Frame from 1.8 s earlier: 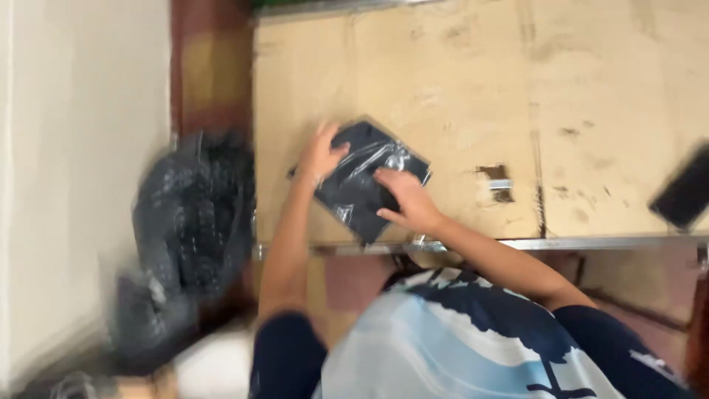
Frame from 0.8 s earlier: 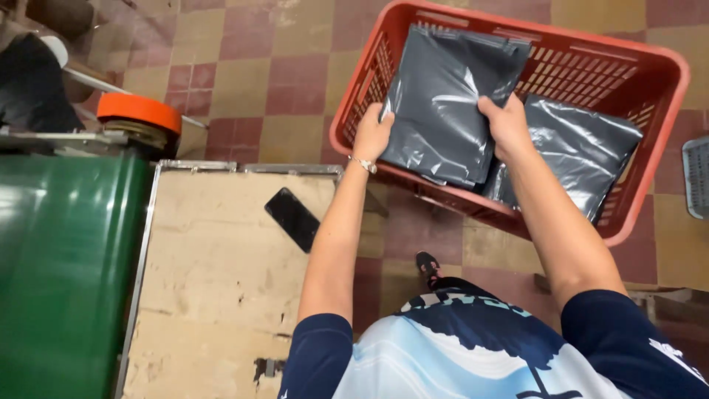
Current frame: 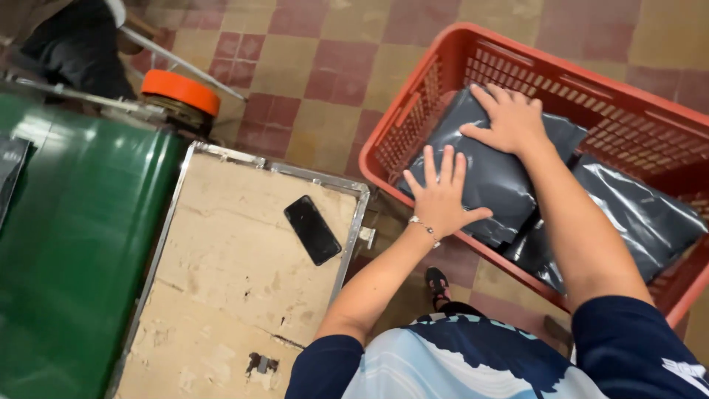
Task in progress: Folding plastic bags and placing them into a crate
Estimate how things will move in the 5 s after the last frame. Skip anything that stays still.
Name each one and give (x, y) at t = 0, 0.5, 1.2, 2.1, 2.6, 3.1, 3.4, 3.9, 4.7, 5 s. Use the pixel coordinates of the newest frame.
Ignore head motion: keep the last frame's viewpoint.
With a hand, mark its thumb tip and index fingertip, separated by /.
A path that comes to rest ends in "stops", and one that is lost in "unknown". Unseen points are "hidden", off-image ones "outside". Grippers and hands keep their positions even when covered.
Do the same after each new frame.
folded black plastic bag stack: (493, 166) (429, 217) hidden hidden hidden hidden hidden hidden hidden hidden
black plastic bag: hidden hidden hidden (8, 392) outside outside outside outside outside outside
black plastic bag: hidden hidden hidden (58, 259) (98, 308) (175, 314) stops
left hand: (492, 215)/(460, 155) (350, 327)/(344, 307) outside outside/(105, 396) outside outside outside outside outside outside
right hand: (461, 128)/(473, 85) (380, 185)/(376, 168) (220, 331)/(218, 332) (122, 277)/(135, 279) (209, 346)/(216, 351) outside outside (186, 379)/(204, 357) (142, 387)/(115, 381) (149, 368)/(126, 360)

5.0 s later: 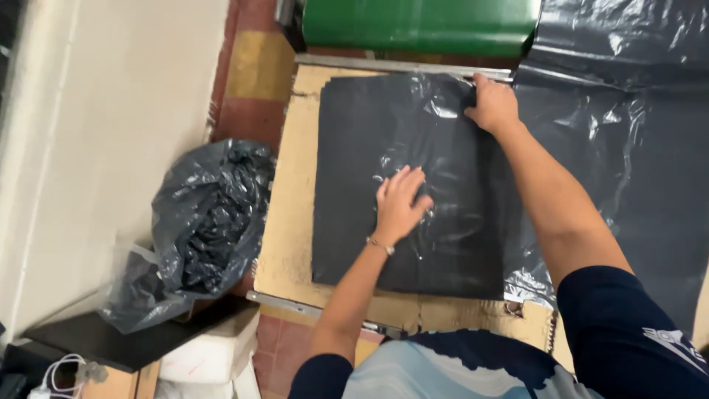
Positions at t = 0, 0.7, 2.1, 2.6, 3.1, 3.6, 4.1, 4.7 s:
black plastic bag: (410, 183) (411, 242) (461, 268) (376, 235) stops
black plastic bag: (620, 155) (620, 155) (620, 155) (577, 212) (590, 203) (688, 398) (646, 261) (568, 195)
left hand: (428, 199)/(422, 175) (334, 202)/(319, 183) (414, 235)/(399, 231) (467, 263)/(463, 225) (530, 311)/(530, 267) outside (579, 185)/(598, 164) (507, 148)/(497, 127)
right hand: (466, 114)/(475, 81) (482, 281)/(474, 279) (501, 316)/(490, 310) (644, 303)/(701, 318) (708, 281)/outside outside outside (683, 152)/outside

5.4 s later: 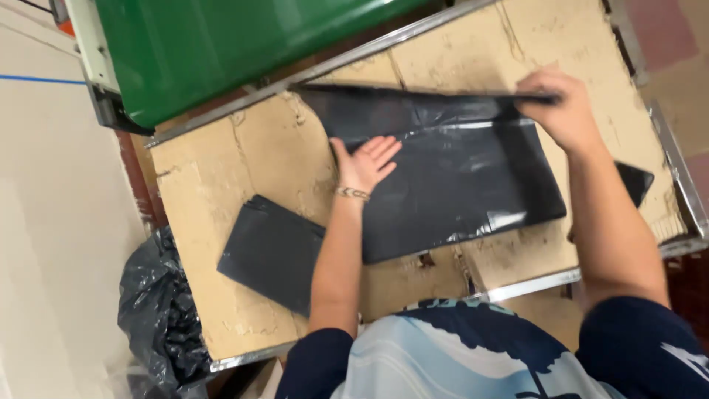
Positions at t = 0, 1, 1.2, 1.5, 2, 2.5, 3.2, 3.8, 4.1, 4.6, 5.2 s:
black plastic bag: (449, 172) (466, 200) (489, 209) (503, 188) (506, 216) (279, 262) (240, 276) (301, 315) outside outside outside
left hand: (332, 141)/(382, 139) (450, 268)/(443, 260) (467, 185)/(464, 204) (451, 172)/(436, 178) (476, 191)/(474, 187) (235, 250)/(218, 251) (258, 241)/(222, 229) (306, 281)/(296, 266) outside outside outside
right hand: (515, 104)/(521, 97) (444, 264)/(443, 248) (492, 262)/(485, 258) (534, 228)/(525, 228) (530, 242)/(529, 232) (345, 267)/(355, 246) (287, 335)/(263, 317) (326, 303)/(335, 248) (547, 384)/(554, 354) outside outside

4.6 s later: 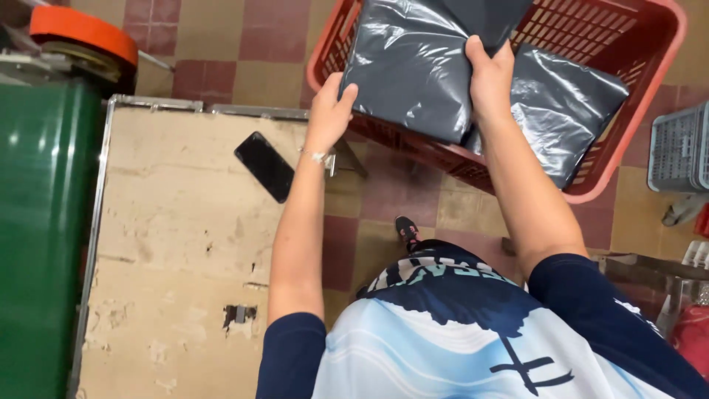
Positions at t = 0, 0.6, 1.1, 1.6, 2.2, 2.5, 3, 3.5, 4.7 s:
black plastic bag: (423, 61) (459, 30) (436, 46) (361, 128) hidden hidden hidden hidden hidden
left hand: (352, 88)/(352, 82) (450, 110)/(404, 53) (441, 122)/(402, 64) (303, 294)/(283, 276) outside (177, 395)/(174, 398) (177, 398)/outside (175, 396)/outside (174, 390)/(181, 396)
right hand: (472, 40)/(476, 27) (411, 32)/outside (406, 40)/outside (259, 188)/(254, 186) (197, 299)/(186, 281) (203, 295)/(190, 280) (207, 294)/(194, 282) (201, 293)/(190, 281) (196, 271)/(194, 262)

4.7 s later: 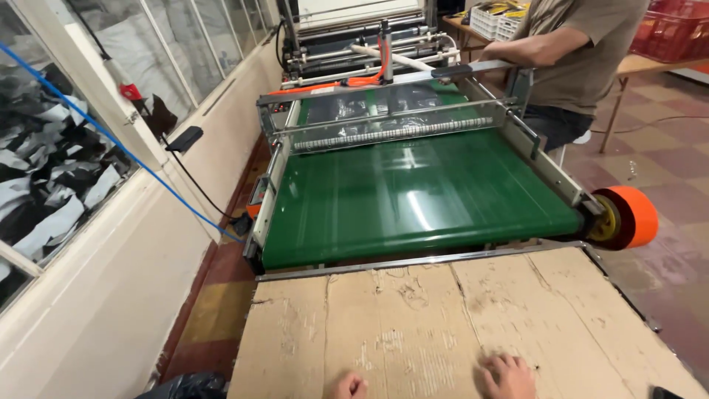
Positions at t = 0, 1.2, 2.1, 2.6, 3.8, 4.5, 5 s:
black plastic bag: (335, 116) (335, 116) (302, 328) (314, 346) outside outside (324, 310)
left hand: (365, 379)/(360, 389) (334, 267)/(344, 271) (357, 355)/(360, 353) (346, 376)/(346, 372) outside outside (264, 353)/(263, 365)
right hand: (481, 369)/(484, 362) (472, 252)/(462, 262) outside/(429, 394) outside (402, 396)/(397, 361) outside (390, 281)/(396, 279)

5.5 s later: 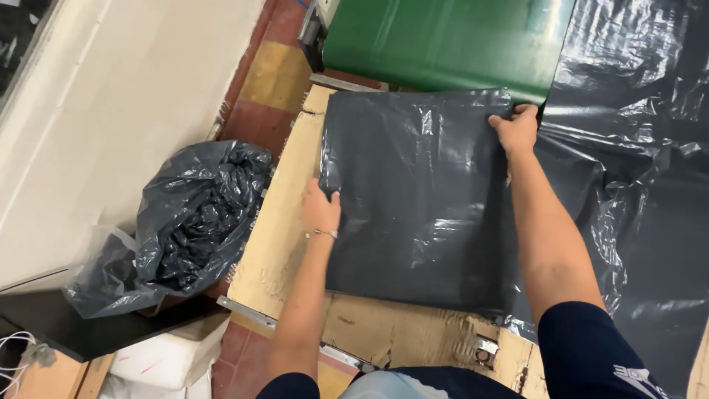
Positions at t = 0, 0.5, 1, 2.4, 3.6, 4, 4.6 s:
black plastic bag: (419, 199) (414, 222) (404, 258) (383, 266) (368, 251) stops
black plastic bag: (631, 183) (631, 183) (631, 183) (631, 183) (582, 342) (589, 345) (528, 254)
left hand: (338, 194)/(322, 185) (329, 164)/(368, 176) (334, 213)/(316, 196) (341, 237)/(332, 229) outside (531, 379)/(566, 366) (492, 204)/(478, 199)
right hand: (490, 119)/(516, 110) (484, 183)/(489, 173) (494, 302)/(476, 287) (553, 345)/(556, 337) outside unknown

